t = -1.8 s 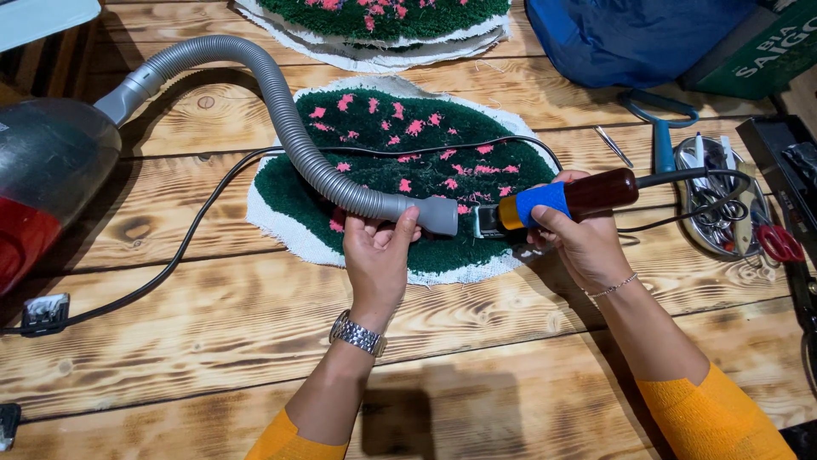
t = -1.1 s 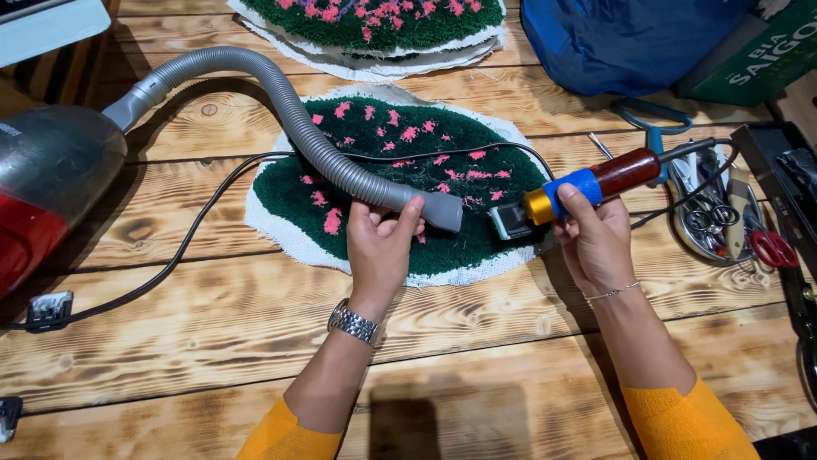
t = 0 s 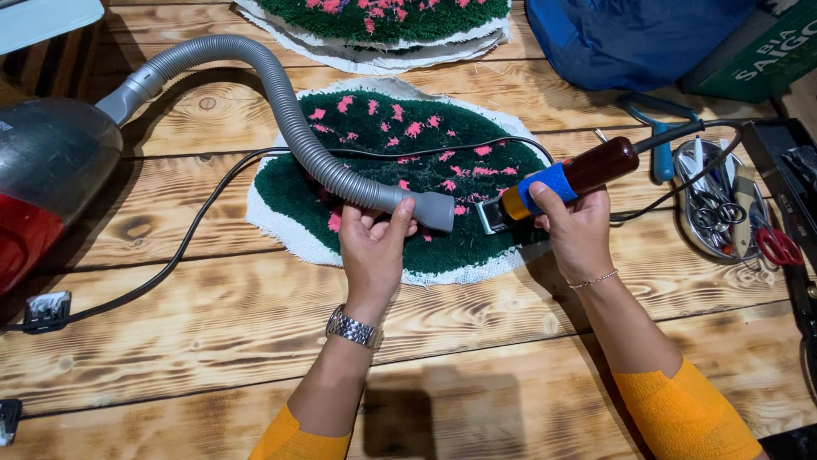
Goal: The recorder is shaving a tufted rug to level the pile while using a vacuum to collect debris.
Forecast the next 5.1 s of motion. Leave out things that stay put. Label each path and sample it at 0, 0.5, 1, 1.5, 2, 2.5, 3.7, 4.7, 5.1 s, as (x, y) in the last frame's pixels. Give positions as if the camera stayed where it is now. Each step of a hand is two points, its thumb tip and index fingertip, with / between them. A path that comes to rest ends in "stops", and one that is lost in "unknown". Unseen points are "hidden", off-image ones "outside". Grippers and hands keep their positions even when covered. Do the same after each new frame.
corded electric clipper with blue tape: (559, 184) (531, 150) (511, 151) (518, 146) (525, 153) (531, 154) (542, 175) (578, 198) (579, 195)
right hand: (535, 186)/(551, 175) (516, 158)/(526, 132) (499, 166)/(503, 129) (510, 155)/(511, 122) (513, 166)/(517, 134) (518, 159)/(524, 132) (524, 175)/(540, 158) (562, 194)/(571, 187) (565, 190)/(571, 183)

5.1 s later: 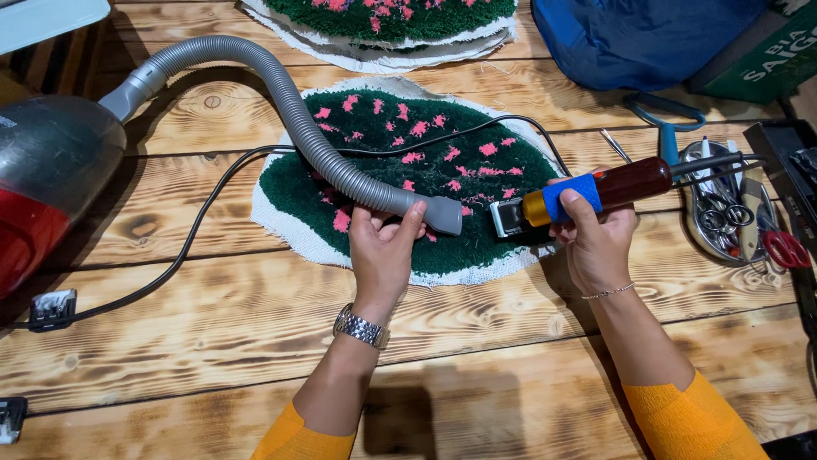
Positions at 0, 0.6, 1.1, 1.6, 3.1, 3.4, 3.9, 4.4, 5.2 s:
corded electric clipper with blue tape: (582, 195) (581, 194) (578, 196) (570, 199) (569, 199) (570, 199) (575, 199) (581, 197) (563, 202)
right hand: (568, 190)/(573, 184) (566, 188)/(571, 184) (562, 190)/(580, 182) (554, 193)/(571, 184) (555, 194)/(563, 186) (557, 193)/(565, 187) (563, 191)/(568, 188) (569, 187)/(567, 189) (544, 197)/(561, 189)

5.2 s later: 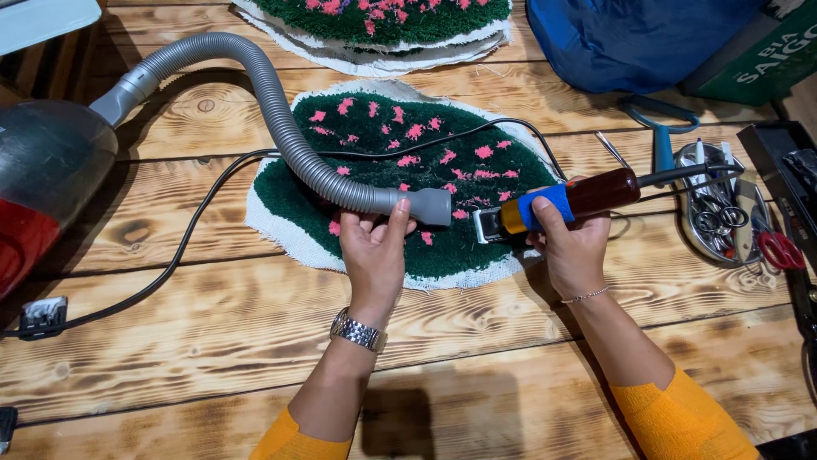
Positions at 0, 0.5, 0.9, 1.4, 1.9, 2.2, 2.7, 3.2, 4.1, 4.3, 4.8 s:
corded electric clipper with blue tape: (558, 204) (560, 204) (543, 207) (546, 200) (548, 185) (536, 184) (543, 177) (571, 214) (564, 214) (558, 216) (548, 215)
right hand: (538, 199)/(555, 192) (540, 198)/(552, 194) (523, 204)/(546, 189) (524, 196)/(544, 185) (531, 182)/(549, 170) (516, 183)/(537, 167) (530, 169)/(547, 158) (558, 210)/(578, 194) (550, 209)/(569, 195) (543, 212)/(565, 194) (532, 212)/(554, 194)

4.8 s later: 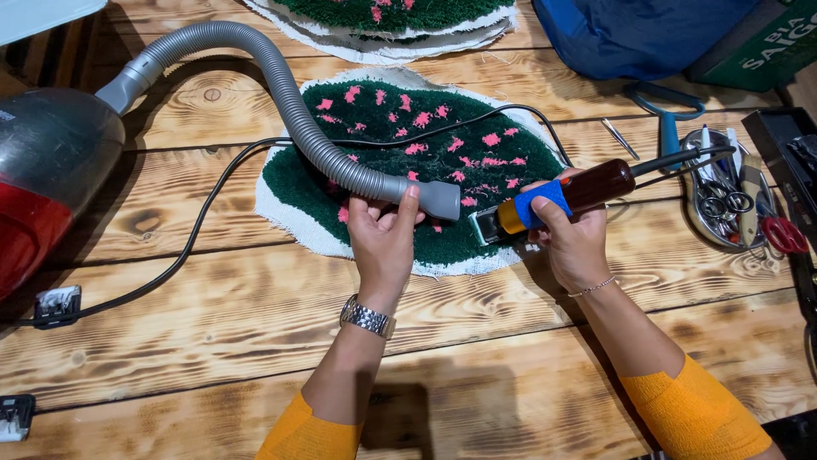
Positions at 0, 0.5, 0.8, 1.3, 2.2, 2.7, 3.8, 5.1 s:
corded electric clipper with blue tape: (553, 202) (553, 203) (585, 192) (592, 192) (593, 192) (599, 190) (595, 193) (583, 197)
left hand: (413, 191)/(393, 179) (414, 193)/(393, 179) (425, 197)/(406, 182) (435, 201)/(415, 185) (428, 198)/(406, 182) stops
right hand: (536, 199)/(559, 181) (539, 200)/(559, 182) (580, 185)/(590, 174) (588, 181)/(595, 171) (589, 182)/(596, 172) (596, 180)/(604, 169) (592, 183)/(598, 175) (570, 200)/(594, 173)

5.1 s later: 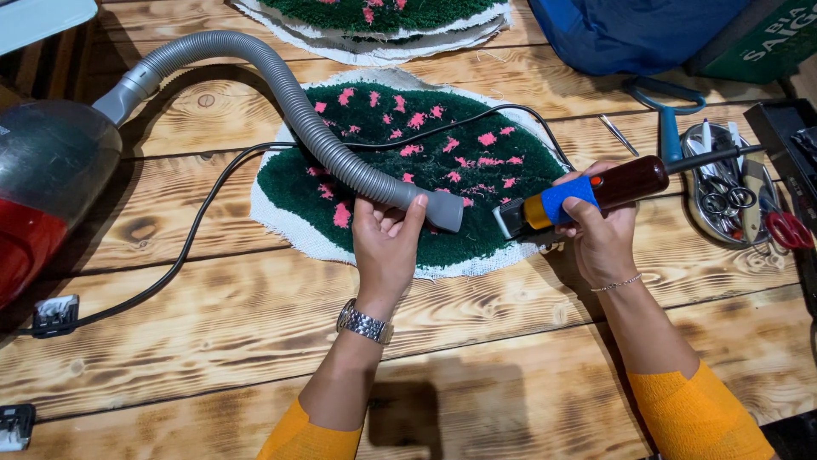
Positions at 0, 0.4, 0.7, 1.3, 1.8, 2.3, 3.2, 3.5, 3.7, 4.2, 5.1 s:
corded electric clipper with blue tape: (580, 197) (574, 201) (591, 194) (571, 204) (561, 207) (555, 210) (560, 211) (550, 219) (544, 223) (546, 223) (535, 234)
right hand: (567, 200)/(590, 173) (565, 204)/(586, 174) (585, 198)/(606, 167) (562, 209)/(582, 176) (550, 216)/(571, 179) (546, 220)/(565, 181) (548, 225)/(570, 185) (537, 236)/(555, 192) (532, 242)/(549, 197) (534, 244)/(550, 198) (521, 255)/(536, 209)

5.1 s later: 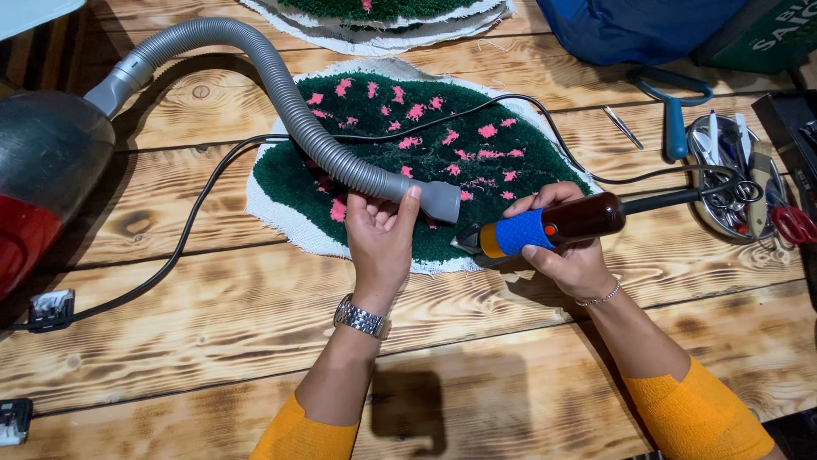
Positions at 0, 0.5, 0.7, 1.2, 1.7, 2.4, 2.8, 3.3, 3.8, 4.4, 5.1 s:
grey ribbed vacuum hose: (277, 77) (277, 77) (277, 77) (278, 76) (278, 76) (278, 76) (276, 77) (275, 78) (300, 84) (301, 87) (307, 91)
corded electric clipper with blue tape: (537, 229) (541, 228) (534, 233) (536, 231) (573, 204) (567, 206) (564, 204) (577, 197) (608, 179) (633, 182) (629, 218)
left hand: (415, 192)/(392, 176) (415, 192)/(392, 176) (414, 192)/(392, 176) (416, 192)/(393, 176) (415, 192)/(392, 176) (416, 193)/(394, 177) (418, 194)/(395, 179) (415, 193)/(394, 180) (437, 203)/(415, 180) (459, 219)/(441, 198) (459, 213)/(442, 197)
right hand: (523, 250)/(539, 203) (525, 249)/(544, 202) (519, 255)/(537, 207) (522, 252)/(540, 205) (566, 218)/(581, 177) (559, 211)/(573, 180) (560, 209)/(571, 180) (575, 200)/(585, 172) (618, 176)/(592, 167) (649, 179)/(628, 174) (624, 220)/(645, 200)

